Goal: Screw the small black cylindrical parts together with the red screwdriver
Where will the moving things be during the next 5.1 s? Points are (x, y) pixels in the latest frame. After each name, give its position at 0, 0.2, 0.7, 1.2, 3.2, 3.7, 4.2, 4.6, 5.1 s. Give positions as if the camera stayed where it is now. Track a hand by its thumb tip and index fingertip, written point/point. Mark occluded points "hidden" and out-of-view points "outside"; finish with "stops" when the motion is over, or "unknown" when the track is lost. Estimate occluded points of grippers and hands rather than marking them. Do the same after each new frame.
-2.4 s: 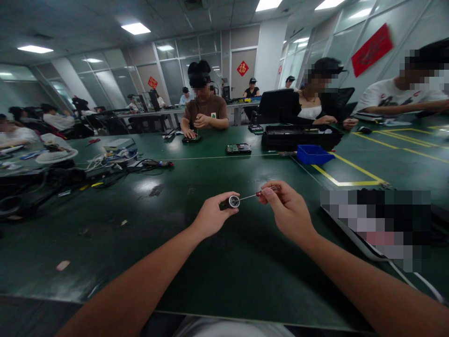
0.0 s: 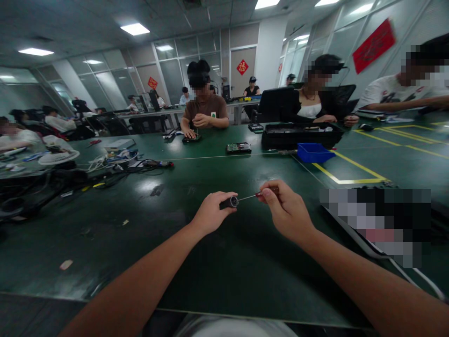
red screwdriver: (256, 195) (258, 195) (258, 193) (256, 196) (251, 199) (251, 198) (252, 198) (253, 197) (257, 207)
black cylinder with silver rim: (229, 202) (229, 201) (217, 188) (223, 200) hidden hidden hidden (182, 189) (230, 204)
left hand: (235, 209)/(239, 196) (234, 209)/(237, 195) (223, 191)/(222, 183) (228, 202)/(229, 195) unknown

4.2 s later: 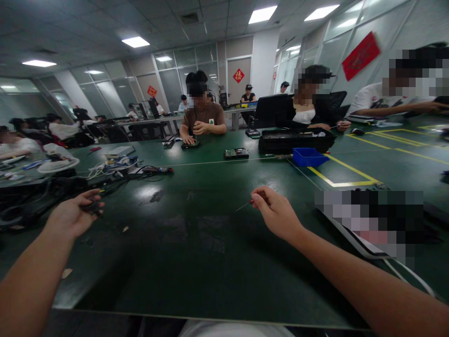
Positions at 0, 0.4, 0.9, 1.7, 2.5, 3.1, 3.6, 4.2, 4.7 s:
red screwdriver: (250, 202) (251, 201) (255, 211) (251, 201) (256, 197) (253, 197) (253, 201) (253, 197) (256, 197)
black cylinder with silver rim: hidden (182, 195) (229, 209) (228, 204) stops
right hand: (254, 195)/(251, 198) (255, 195)/(252, 197) (256, 196)/(254, 203) (257, 199)/(252, 200) (266, 184)/(261, 190) (259, 191)/(257, 194) (259, 192)/(255, 198) (261, 189)/(259, 191) (264, 187)/(260, 191)

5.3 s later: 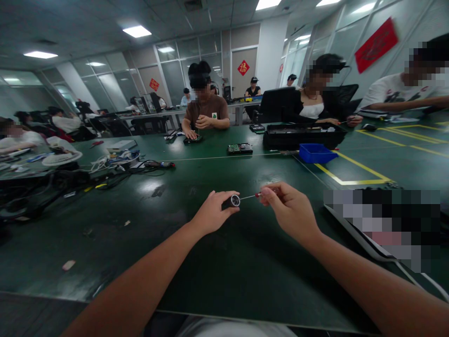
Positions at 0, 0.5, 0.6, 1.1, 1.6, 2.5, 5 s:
black cylinder with silver rim: (232, 201) (233, 203) (233, 203) (230, 198) (229, 198) (239, 223) hidden
small black cylindrical insert: hidden hidden hidden (234, 196) (247, 227) (246, 226) hidden
left hand: (238, 209)/(240, 195) (239, 211)/(241, 197) (239, 211)/(241, 196) (237, 204)/(238, 191) (234, 205)/(235, 197) (249, 227)/(248, 224) unknown
right hand: (263, 189)/(261, 192) (266, 189)/(259, 194) (267, 190)/(259, 188) (267, 184)/(263, 186) (272, 181)/(267, 185) (273, 182)/(268, 184) (266, 184)/(261, 185)

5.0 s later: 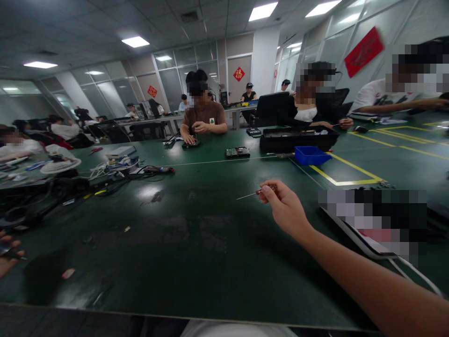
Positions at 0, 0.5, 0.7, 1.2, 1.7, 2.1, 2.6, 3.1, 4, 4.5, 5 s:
red screwdriver: (256, 193) (255, 194) (255, 194) (253, 196) (258, 220) (257, 193) (253, 200) (253, 202) (256, 195) (257, 194) (252, 200)
black cylinder with silver rim: hidden hidden hidden (155, 192) (235, 201) (231, 203) stops
right hand: (263, 187)/(259, 188) (262, 187)/(258, 189) (261, 188)/(257, 190) (259, 191)/(254, 191) (254, 200)/(257, 212) (267, 185)/(261, 187) (255, 197)/(259, 202) (258, 198)/(253, 202) (264, 188)/(259, 190) (266, 186)/(261, 190) (258, 199)/(254, 197)

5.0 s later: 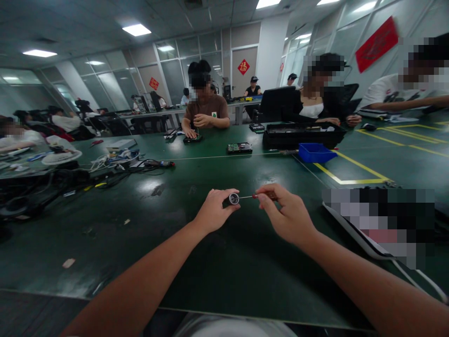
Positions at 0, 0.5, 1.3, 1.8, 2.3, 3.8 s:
red screwdriver: (253, 197) (254, 199) (260, 189) (253, 196) (253, 199) (258, 191)
right hand: (260, 196)/(255, 193) (261, 195)/(256, 193) (271, 180)/(266, 183) (255, 194)/(258, 195) (259, 195)/(253, 196) (265, 183)/(262, 186)

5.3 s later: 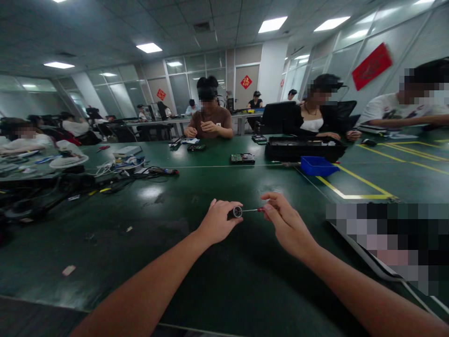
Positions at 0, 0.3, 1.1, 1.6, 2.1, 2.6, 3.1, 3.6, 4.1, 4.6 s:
right hand: (266, 203)/(260, 199) (265, 204)/(259, 199) (271, 191)/(269, 199) (265, 197)/(262, 201) (262, 206)/(256, 212) (260, 207)/(255, 203) (273, 192)/(268, 199) (268, 196)/(264, 200) (261, 202)/(262, 206) (262, 203)/(258, 208)

